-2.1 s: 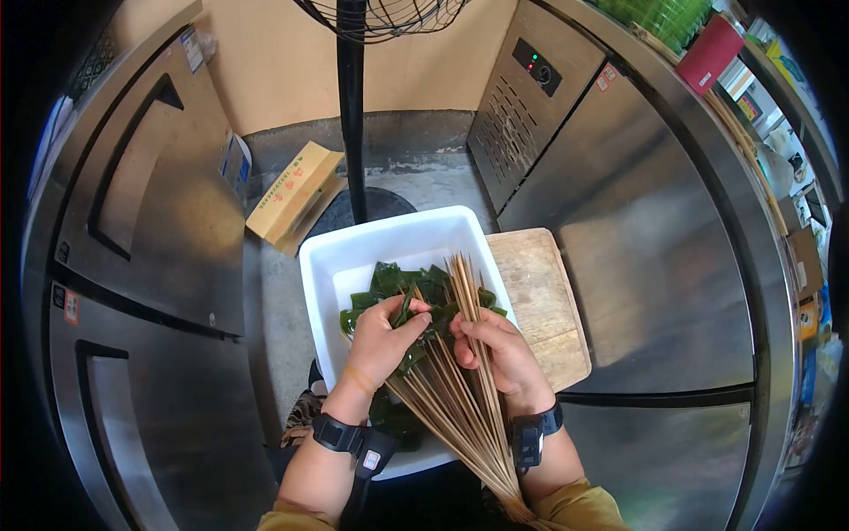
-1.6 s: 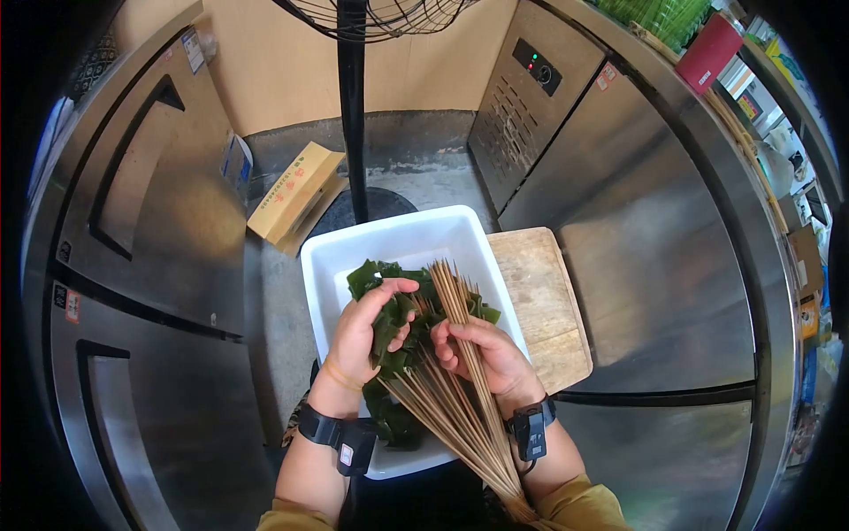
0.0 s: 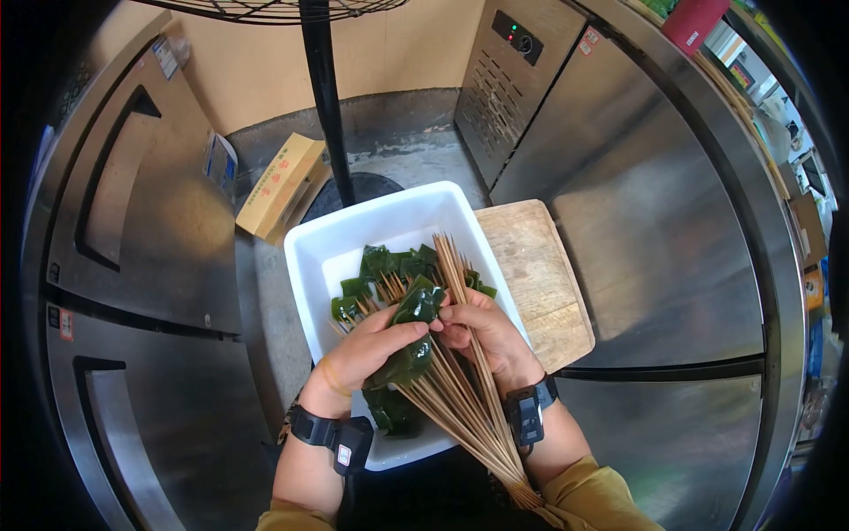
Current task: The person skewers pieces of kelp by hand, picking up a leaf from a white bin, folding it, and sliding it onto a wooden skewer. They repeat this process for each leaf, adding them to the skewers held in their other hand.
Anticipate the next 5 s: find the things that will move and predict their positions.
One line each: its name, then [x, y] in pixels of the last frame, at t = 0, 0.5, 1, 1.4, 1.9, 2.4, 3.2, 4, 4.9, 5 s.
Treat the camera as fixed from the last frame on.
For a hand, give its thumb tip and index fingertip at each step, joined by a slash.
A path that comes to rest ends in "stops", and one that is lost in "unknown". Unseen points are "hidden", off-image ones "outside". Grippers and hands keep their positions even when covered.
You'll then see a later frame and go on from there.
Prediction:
handful of green kelp pieces: [407, 360] [406, 346] [411, 348] [414, 348] [410, 347] [412, 347] [372, 334] [406, 342] [384, 297] [384, 296]
folded kelp piece: [421, 301] [420, 296] [422, 295] [424, 294] [422, 303] [417, 301] [419, 301] [415, 287] [377, 236] [375, 235]
left hand: [424, 325]/[442, 317] [412, 304]/[423, 296] [416, 308]/[427, 301] [417, 311]/[425, 300] [409, 300]/[424, 298] [411, 304]/[419, 296] [365, 291]/[361, 290] [409, 289]/[408, 283] [370, 243]/[375, 238] [368, 241]/[374, 237]

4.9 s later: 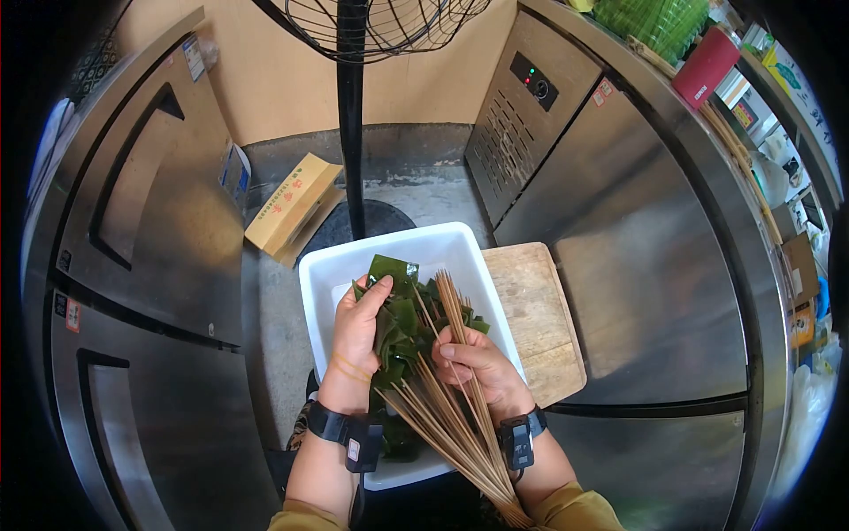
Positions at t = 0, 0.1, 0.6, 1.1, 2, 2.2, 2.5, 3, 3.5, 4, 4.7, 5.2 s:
handful of green kelp pieces: [397, 329] [397, 328] [401, 342] [398, 338] [403, 347] [402, 343] [409, 352] [416, 375] [421, 382] [396, 351] [393, 360] [412, 365]
folded kelp piece: [394, 272] [393, 271] [400, 282] [401, 281] [413, 298] [412, 294] [423, 303] [436, 326] [449, 329] hidden hidden hidden
left hand: [388, 278]/[392, 273] [386, 276]/[391, 272] [402, 288]/[412, 282] [396, 286]/[401, 283] [403, 298]/[404, 283] [399, 296]/[398, 283] [408, 304]/[407, 297] [427, 331]/[418, 327] [440, 338]/[442, 326] [393, 298]/[410, 304] [398, 318]/[415, 307] [418, 319]/[428, 311]

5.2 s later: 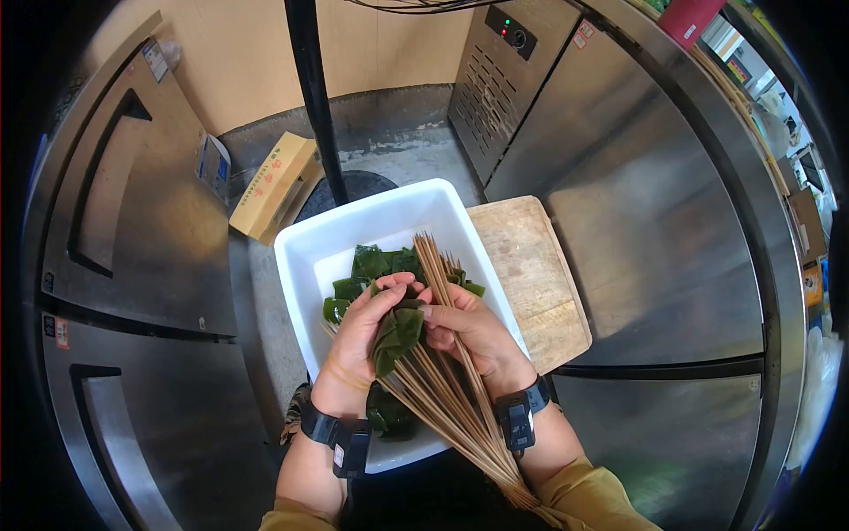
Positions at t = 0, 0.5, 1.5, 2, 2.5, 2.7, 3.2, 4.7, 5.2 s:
handful of green kelp pieces: [395, 337] [401, 341] [376, 318] [364, 314] [366, 310] [368, 310] [374, 315] [381, 324] [372, 325]
folded kelp piece: [411, 305] [421, 295] [380, 253] [351, 244] [356, 241] [360, 243] [364, 247] [385, 265] [378, 264]
left hand: [396, 285]/[408, 276] [401, 287]/[408, 281] [368, 260]/[369, 259] [344, 251]/[345, 255] [351, 246]/[358, 248] [357, 248]/[363, 248] [359, 252]/[363, 265] [371, 268]/[364, 260] [367, 268]/[362, 261]
right hand: [425, 311]/[426, 299] [432, 303]/[434, 296] [440, 301]/[429, 296] [425, 320]/[422, 306] [417, 324]/[415, 319] [416, 325]/[415, 319] [416, 326]/[416, 320] stops

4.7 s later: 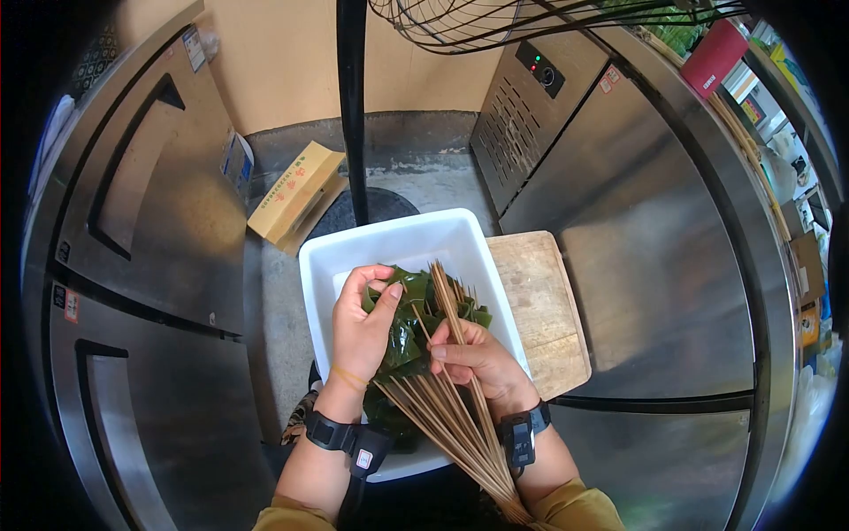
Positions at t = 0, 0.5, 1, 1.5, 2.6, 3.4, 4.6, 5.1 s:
handful of green kelp pieces: [402, 341] [393, 342] [395, 341] [406, 358] [392, 363] [406, 367] [394, 329] [399, 342]
folded kelp piece: [411, 287] [405, 285] [408, 287] [427, 312] hidden hidden hidden hidden
folded kelp piece: hidden hidden hidden hidden hidden [434, 319] [386, 263] [405, 278]
single wooden skewer: hidden hidden hidden hidden hidden hidden [448, 356] [457, 374]
left hand: [398, 288]/[392, 280] [394, 287]/[390, 281] [396, 289]/[392, 283] [417, 313]/[408, 305] [406, 309]/[414, 303] [425, 316]/[418, 315] [385, 271]/[384, 266] [409, 289]/[404, 279]
right hand: [435, 350]/[437, 342] [435, 351]/[436, 344] [433, 352]/[435, 345] [438, 348]/[441, 341] [447, 333]/[443, 333] [462, 321]/[453, 324] [442, 337]/[439, 339] [441, 339]/[441, 343]

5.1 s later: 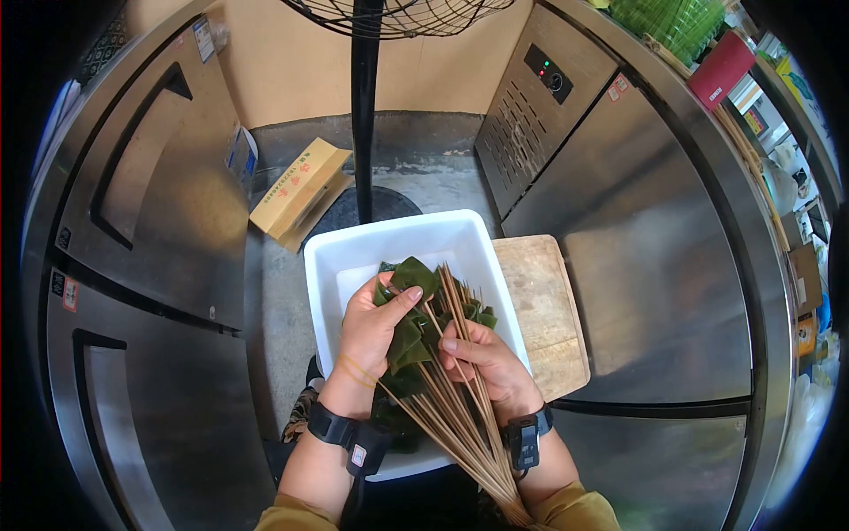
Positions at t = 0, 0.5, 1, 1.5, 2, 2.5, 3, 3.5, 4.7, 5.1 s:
bundle of wooden skewers: [475, 373] [475, 374] [470, 373] [467, 371] [465, 373] [466, 373] [471, 374] [472, 383] [484, 390] [483, 381]
handful of green kelp pieces: [406, 341] [346, 332] [352, 310] [363, 312] [370, 313] [366, 316] [391, 339] [199, 347] [314, 498] [420, 350]
folded kelp piece: [414, 277] [348, 262] [343, 250] [359, 251] [363, 245] [356, 249] [399, 273] [152, 278] [245, 441] [427, 302]
single wooden skewer: [463, 374] [423, 366] [435, 345] [432, 344] [429, 349] [430, 349] [453, 378] [247, 310] hidden hidden
left hand: [417, 288]/[413, 278] [348, 267]/[349, 257] [348, 258]/[334, 260] [353, 258]/[351, 255] [357, 253]/[360, 250] [352, 255]/[361, 253] [402, 280]/[401, 281] [158, 286]/[168, 285] [272, 429]/[264, 391] [427, 292]/[426, 284]
right hand: [448, 339]/[448, 343] [453, 337]/[444, 346] [445, 355]/[439, 347] [445, 357]/[438, 349] [439, 360]/[433, 352] [440, 357]/[437, 348] [442, 354]/[442, 350] [445, 346]/[443, 349] [469, 335]/[458, 342] [467, 331]/[456, 340]

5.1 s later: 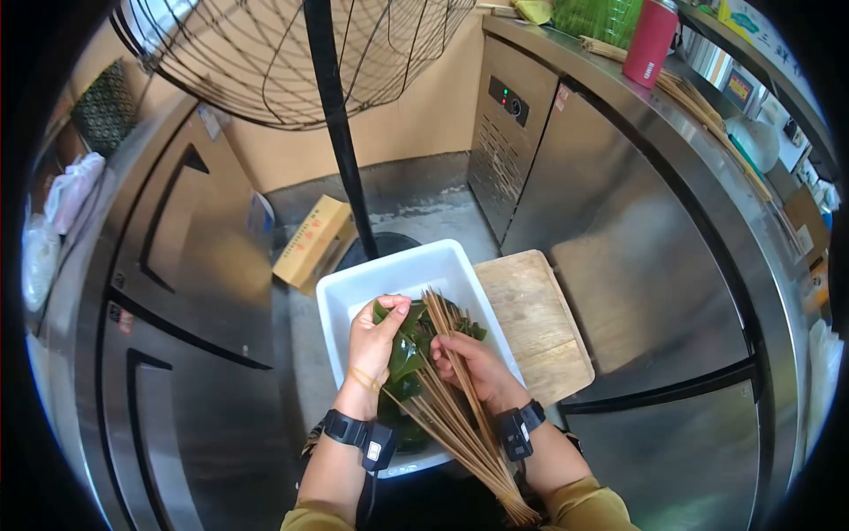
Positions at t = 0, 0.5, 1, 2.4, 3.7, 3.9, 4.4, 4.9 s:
handful of green kelp pieces: [403, 353] [388, 339] [393, 341] [395, 348] [398, 350] [396, 351] [411, 374] [416, 377]
folded kelp piece: [405, 315] [387, 291] [392, 291] [394, 297] [406, 309] [407, 309] [435, 332] [434, 332]
left hand: [403, 306]/[403, 300] [385, 296]/[386, 293] [387, 294]/[391, 294] [386, 296]/[388, 299] [396, 304]/[396, 297] [396, 304]/[397, 297] [422, 330]/[415, 319] [428, 331]/[419, 322]
right hand: [445, 337]/[437, 345] [437, 340]/[435, 344] [438, 345]/[437, 343] [428, 352]/[426, 353] [430, 351]/[429, 352] [431, 351]/[429, 352] [436, 346]/[439, 346] [438, 345]/[442, 337]

